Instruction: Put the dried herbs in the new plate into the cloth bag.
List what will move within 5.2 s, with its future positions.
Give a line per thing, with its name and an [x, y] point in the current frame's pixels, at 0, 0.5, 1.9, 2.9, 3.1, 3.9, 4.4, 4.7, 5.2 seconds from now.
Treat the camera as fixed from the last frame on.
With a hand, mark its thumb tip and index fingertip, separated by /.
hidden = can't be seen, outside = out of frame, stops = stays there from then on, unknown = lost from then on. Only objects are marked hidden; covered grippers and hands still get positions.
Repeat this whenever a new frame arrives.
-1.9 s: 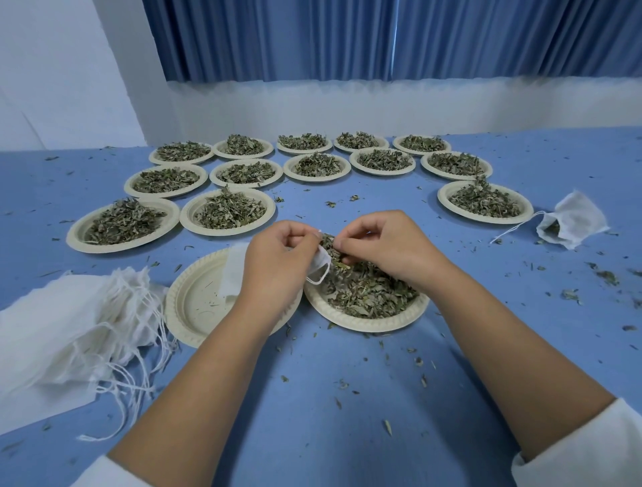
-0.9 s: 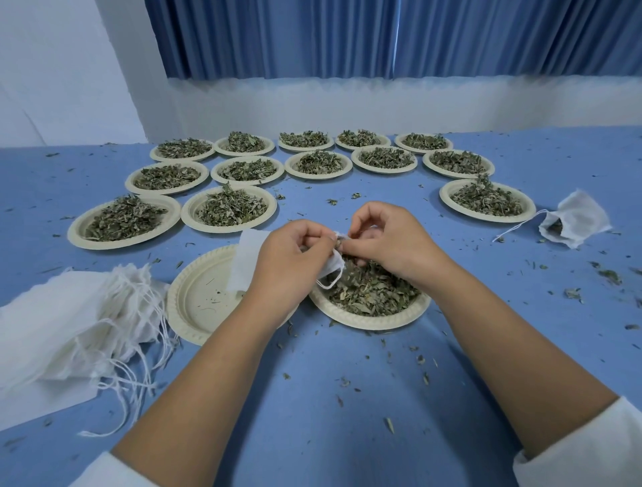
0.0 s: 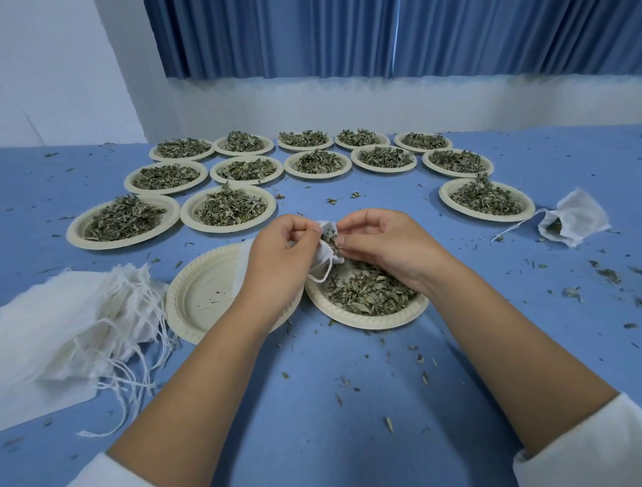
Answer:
white drawstring cloth bag: [321, 253] [331, 258] [316, 243] stops
clump of dried herbs: hidden hidden hidden [355, 271] [350, 268] [356, 267] [355, 261] [353, 253] [353, 236]
left hand: [314, 227]/[322, 228] [331, 232]/[337, 236] [301, 222]/[309, 225] stops
right hand: [337, 247]/[337, 230] [337, 246]/[332, 243] [350, 254]/[352, 249] [348, 287]/[345, 266] [347, 280]/[342, 258] [352, 279]/[343, 257] [357, 271]/[348, 251] [352, 260]/[350, 242] [354, 233]/[353, 221]

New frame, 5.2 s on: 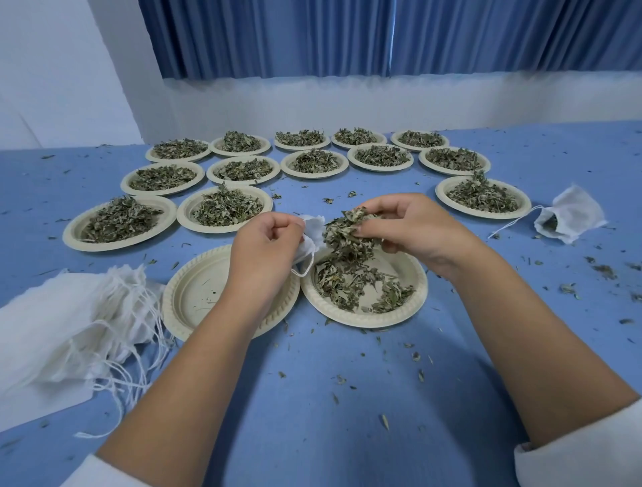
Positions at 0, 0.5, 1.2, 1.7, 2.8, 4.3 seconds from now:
white drawstring cloth bag: [309, 239] [313, 241] [316, 258] [315, 259] [242, 259] [329, 261]
clump of dried herbs: [348, 235] [357, 219] [342, 242] [339, 248] [336, 249] [344, 247]
left hand: [295, 221]/[303, 220] [300, 224]/[308, 226] [316, 228]/[322, 230] [313, 232]/[319, 232] [320, 233]/[326, 233] [330, 234]/[335, 237]
right hand: [349, 232]/[349, 220] [354, 220]/[360, 214] [333, 247]/[335, 237] [333, 257]/[325, 245] [329, 243]/[331, 242] [338, 238]/[338, 237]

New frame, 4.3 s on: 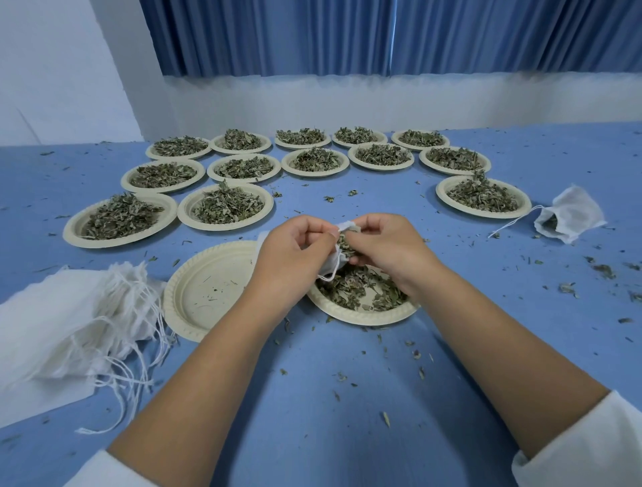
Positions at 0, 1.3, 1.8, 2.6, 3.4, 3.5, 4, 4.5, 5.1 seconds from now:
white drawstring cloth bag: [330, 259] [327, 255] [321, 252] [325, 251] [313, 238] [314, 238] [315, 240] [314, 240] [304, 236]
clump of dried herbs: hidden hidden hidden hidden hidden [342, 264] [343, 271] [341, 271] [347, 244]
left hand: [332, 232]/[336, 235] [325, 227]/[331, 229] [318, 223]/[325, 225] [324, 224]/[329, 228] [298, 217]/[306, 217] [297, 216]/[305, 217] [300, 217]/[308, 218] [299, 218]/[305, 218] [286, 210]/[293, 210]
right hand: [340, 236]/[340, 235] [331, 246]/[335, 236] [328, 239]/[333, 232] [336, 235]/[326, 236] [347, 240]/[344, 244] [339, 261]/[339, 249] [328, 287]/[326, 263] [335, 281]/[325, 271] [343, 252]/[344, 234]

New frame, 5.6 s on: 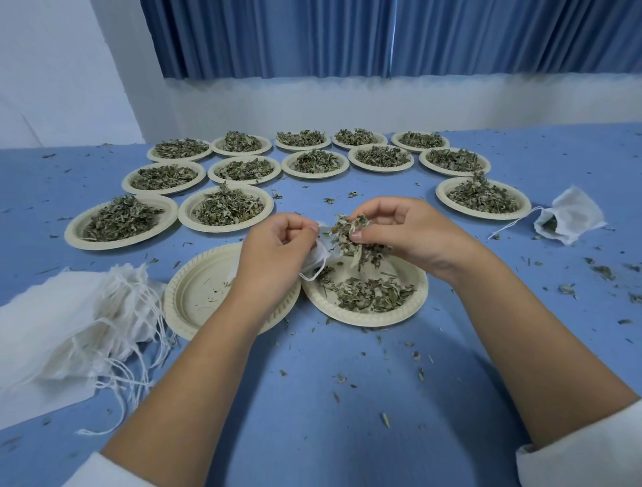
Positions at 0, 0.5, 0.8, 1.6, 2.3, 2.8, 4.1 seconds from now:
white drawstring cloth bag: [314, 253] [251, 250] [245, 256] [248, 255] [264, 248] [321, 252] [324, 251]
clump of dried herbs: [353, 239] [353, 248] [349, 246] [341, 247] [334, 242] [329, 238] hidden
left hand: [311, 226]/[317, 228] [331, 243]/[338, 245] [326, 240]/[332, 243] [327, 239]/[335, 240] [341, 243]/[345, 247] [318, 228]/[323, 232] [319, 228]/[324, 232]
right hand: [349, 241]/[349, 223] [342, 251]/[346, 233] [336, 246]/[349, 231] [334, 236]/[331, 233] [336, 249]/[346, 247] [336, 231]/[335, 234] [337, 235]/[344, 233]

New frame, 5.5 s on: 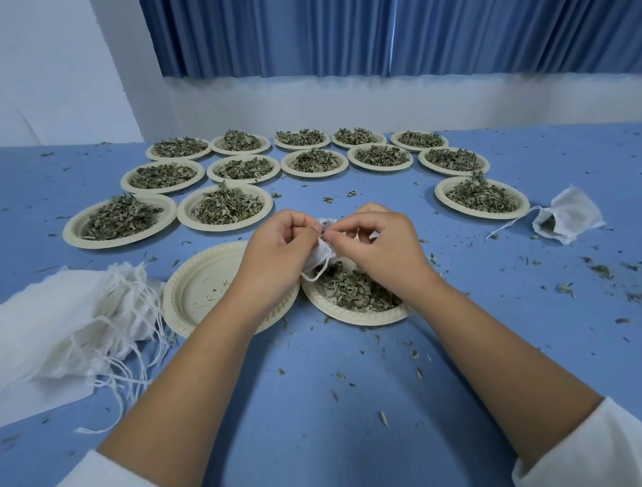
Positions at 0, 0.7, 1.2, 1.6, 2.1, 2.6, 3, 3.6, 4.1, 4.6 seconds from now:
white drawstring cloth bag: [319, 253] [322, 255] [315, 245] [315, 245] [314, 245] [319, 252] [323, 259] [252, 253] stops
clump of dried herbs: hidden hidden [350, 282] [348, 277] [348, 276] [362, 240] [350, 250] [352, 245] [340, 247] [343, 253]
left hand: [315, 225]/[321, 228] [320, 229]/[326, 233] [300, 221]/[307, 224] [302, 223]/[309, 225] [302, 222]/[309, 223] [314, 227]/[321, 233] [323, 232]/[329, 236] [336, 241]/[339, 245] [328, 234]/[332, 237] [332, 240]/[337, 243]
right hand: [326, 235]/[326, 231] [326, 247]/[327, 247] [343, 300]/[332, 266] [335, 291]/[320, 271] [334, 287]/[326, 275] [351, 238]/[349, 233] [346, 250]/[339, 247] [338, 252]/[347, 239] [336, 240]/[333, 234] [340, 242]/[339, 240]

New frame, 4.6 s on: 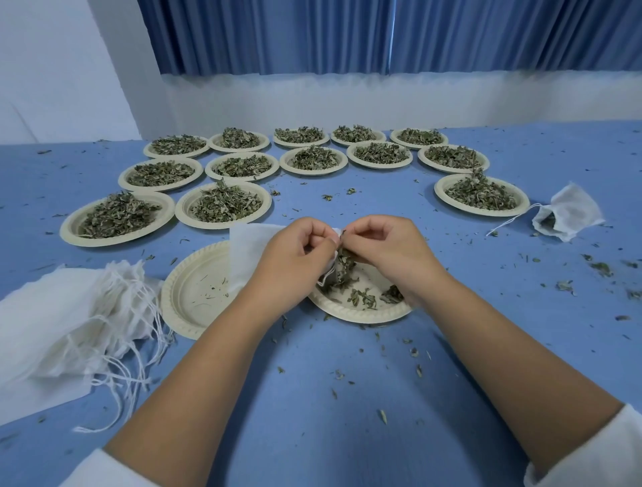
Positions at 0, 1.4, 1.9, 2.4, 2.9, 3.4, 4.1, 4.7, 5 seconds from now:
white drawstring cloth bag: [249, 250] [268, 237] [317, 239] [315, 240] [313, 240] [311, 237] [310, 238] [318, 255] [251, 247]
clump of dried herbs: hidden hidden hidden [341, 282] [341, 282] [335, 271] [338, 278] [349, 241] [353, 245]
left hand: [331, 238]/[336, 241] [331, 229]/[333, 234] [307, 221]/[313, 221] [302, 218]/[308, 219] [300, 218]/[306, 219] [297, 213]/[304, 214] [297, 220]/[304, 220] [318, 228]/[322, 231] [330, 229]/[335, 232]
right hand: [339, 240]/[338, 238] [330, 240]/[337, 250] [316, 247]/[324, 268] [333, 269]/[341, 274] [341, 299]/[335, 251] [325, 292]/[316, 260] [322, 293]/[315, 283] [335, 243]/[336, 236] [334, 247]/[334, 240]

